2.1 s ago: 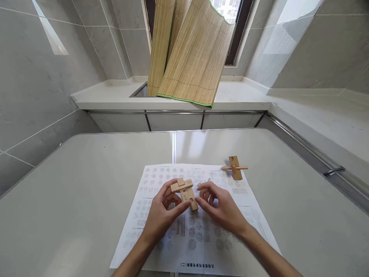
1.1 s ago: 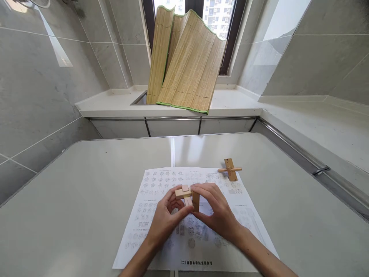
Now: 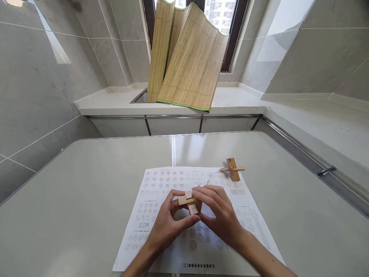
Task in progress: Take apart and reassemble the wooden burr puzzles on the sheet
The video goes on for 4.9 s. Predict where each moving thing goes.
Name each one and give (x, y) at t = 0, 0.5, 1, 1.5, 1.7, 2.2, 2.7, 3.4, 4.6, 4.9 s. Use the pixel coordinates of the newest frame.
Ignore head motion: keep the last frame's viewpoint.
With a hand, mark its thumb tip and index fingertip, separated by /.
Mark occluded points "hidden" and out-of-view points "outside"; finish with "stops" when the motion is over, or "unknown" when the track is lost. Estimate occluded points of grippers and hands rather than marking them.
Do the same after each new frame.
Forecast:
light wooden burr puzzle: (187, 201) (189, 201) (186, 199) (188, 201) (190, 204) (191, 203) (183, 195) (189, 202) (193, 201) (211, 177)
light notched wooden bar: (198, 202) (200, 202) (199, 202) (197, 200) (198, 202) (202, 201) (206, 200) (201, 201) (200, 203) hidden
left hand: (198, 216)/(188, 199) (188, 200)/(189, 198) (184, 197)/(185, 196) (188, 199)/(188, 195) (189, 203)/(191, 197) (203, 223)/(191, 196) (195, 207)/(184, 190) (200, 220)/(189, 194) (199, 216)/(191, 187) (191, 201)/(185, 189)
right hand: (197, 204)/(193, 192) (198, 205)/(195, 191) (197, 207)/(195, 190) (197, 196)/(200, 205) (197, 197)/(202, 209) (204, 187)/(198, 200) (205, 190)/(203, 197) (203, 206)/(196, 199) (201, 193)/(206, 210) (213, 179)/(214, 186)

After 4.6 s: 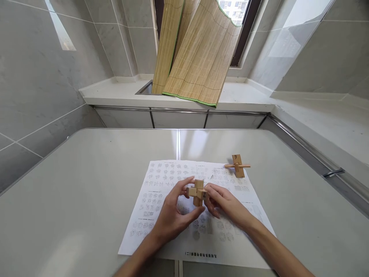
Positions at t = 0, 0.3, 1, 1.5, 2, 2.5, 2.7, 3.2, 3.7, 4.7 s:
light wooden burr puzzle: (198, 192) (216, 170) (225, 169) stops
brown notched wooden plank with black mark: (238, 165) (238, 165) (238, 165) (238, 165) (239, 161) (245, 152) (223, 161) (191, 195) stops
brown wooden plank with oval slot: (239, 165) (239, 165) (239, 165) (239, 165) (241, 163) (244, 154) (223, 161) (196, 192) (195, 189) (189, 194)
left hand: (202, 207)/(195, 179) (195, 192)/(188, 181) (195, 192)/(194, 192) (192, 190)/(192, 193) (192, 190)/(192, 192) (191, 190)/(191, 193) (191, 191)/(190, 191) (204, 217)/(191, 178) (201, 211)/(190, 179) (203, 217)/(194, 177)
right hand: (206, 185)/(209, 201) (217, 172)/(218, 179) (208, 179)/(213, 189) (237, 163)/(241, 182) (248, 160)/(248, 161) (249, 160)/(252, 158) (231, 168)/(227, 163) (204, 192)/(198, 191) (202, 187)/(198, 190) (200, 191)/(198, 195)

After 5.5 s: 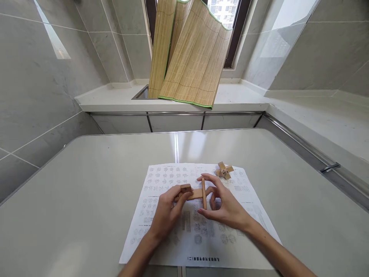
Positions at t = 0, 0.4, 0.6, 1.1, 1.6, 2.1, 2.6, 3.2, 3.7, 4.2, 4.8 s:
brown notched wooden plank with black mark: (191, 194) (179, 187) (182, 187) (192, 197) (172, 184) (183, 212) (184, 204) (168, 195) (153, 179) (154, 185) (152, 183)
brown wooden plank with C-shaped notch: (204, 193) (199, 202) (195, 210) (198, 212) (198, 212) (198, 212) (194, 206) (173, 193) (156, 177) (158, 182) (156, 179)
brown wooden plank with oval slot: (186, 188) (183, 189) (187, 189) (198, 199) (210, 190) (209, 204) (201, 203) (177, 187) (161, 173) (162, 178) (162, 176)
left hand: (190, 192)/(193, 194) (179, 182)/(183, 185) (181, 184)/(184, 188) (196, 196)/(192, 205) (174, 181)/(171, 200) (185, 194)/(182, 206) (194, 207)/(192, 189) (182, 195)/(175, 176) (167, 179)/(159, 166) (168, 184)/(161, 169) (168, 182)/(160, 165)
right hand: (198, 213)/(201, 178) (195, 219)/(194, 184) (194, 226)/(189, 194) (195, 218)/(200, 174) (204, 205)/(206, 172) (210, 222)/(199, 187) (201, 220)/(192, 187) (203, 211)/(193, 187) (202, 203)/(192, 194) (207, 206)/(196, 201) (206, 197)/(202, 198)

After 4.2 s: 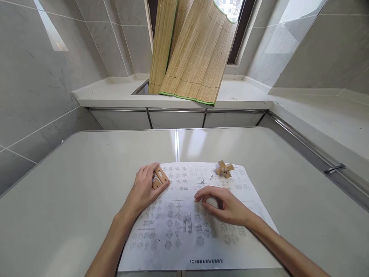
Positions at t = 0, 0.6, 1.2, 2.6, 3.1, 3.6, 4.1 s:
light wooden burr puzzle: (224, 169) (224, 169) (225, 169) (200, 202) (201, 199) (194, 193) (192, 189)
light notched wooden bar: hidden hidden hidden hidden hidden (202, 204) (205, 195)
brown notched wooden plank with black mark: (154, 183) (152, 181) (145, 183) stops
left hand: (168, 182)/(161, 167) (168, 180)/(160, 163) (190, 201)/(192, 190) (208, 227)/(204, 190) (213, 220)/(201, 188) (206, 208)/(194, 183) (201, 201)/(191, 178)
right hand: (208, 205)/(196, 201) (207, 196)/(203, 197) (226, 167)/(217, 173) (202, 210)/(209, 225) (205, 201)/(199, 197) (199, 206)/(195, 190) (204, 197)/(199, 191)

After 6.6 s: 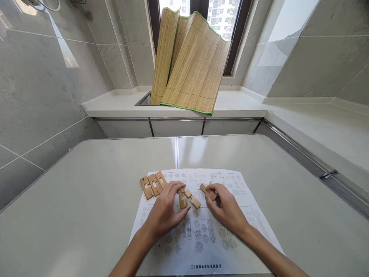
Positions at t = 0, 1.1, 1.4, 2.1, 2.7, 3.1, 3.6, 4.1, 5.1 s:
light wooden burr puzzle: (187, 199) (191, 200) (193, 199) (192, 203) (135, 211) (135, 207) (144, 204) hidden hidden
light notched wooden bar: (208, 192) (201, 194) (200, 197) (198, 201) hidden hidden hidden hidden hidden
brown notched wooden plank with black mark: (147, 188) (147, 188) (147, 188) (147, 188) (147, 188) (147, 188) (147, 188) (154, 189) (158, 186)
brown wooden plank with C-shaped notch: (155, 185) (155, 185) (155, 185) (155, 185) (155, 185) (155, 185) (155, 185) (160, 185) (164, 182)
brown wooden plank with oval slot: (161, 180) (161, 180) (161, 180) (161, 180) (161, 180) (161, 180) (161, 180) (165, 180) (169, 177)
left hand: (187, 206)/(188, 187) (196, 211)/(191, 188) (198, 211)/(192, 188) (197, 214)/(193, 191) (145, 214)/(132, 194) (145, 209)/(134, 194) (153, 208)/(142, 192) (162, 192)/(158, 179) (165, 190)/(163, 173)
right hand: (208, 195)/(206, 192) (206, 194)/(206, 195) (204, 198)/(201, 200) (204, 200)/(198, 202) stops

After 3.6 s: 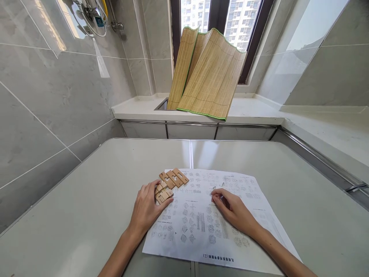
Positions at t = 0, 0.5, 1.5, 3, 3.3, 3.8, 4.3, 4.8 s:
brown notched wooden plank with black mark: (167, 180) (171, 183) (175, 181) (199, 192) (199, 194) (199, 189) (213, 191) (212, 191)
brown wooden plank with C-shaped notch: (174, 178) (176, 179) (180, 176) (210, 181) stops
brown wooden plank with oval slot: (181, 176) (182, 175) (185, 173) (219, 190) (221, 190) (220, 185) stops
left hand: (170, 198)/(161, 183) (178, 185)/(175, 174) (181, 184)/(179, 169) (199, 202)/(204, 178) (202, 201)/(204, 183) (200, 193)/(198, 200) (213, 195)/(212, 205) (212, 195)/(212, 205)
right hand: (215, 197)/(212, 198) (215, 197)/(212, 198) (216, 197)/(212, 198) (220, 194)/(222, 195) (221, 194)/(221, 190) (222, 189)/(222, 194) (221, 189)/(216, 189) (224, 191)/(215, 179)

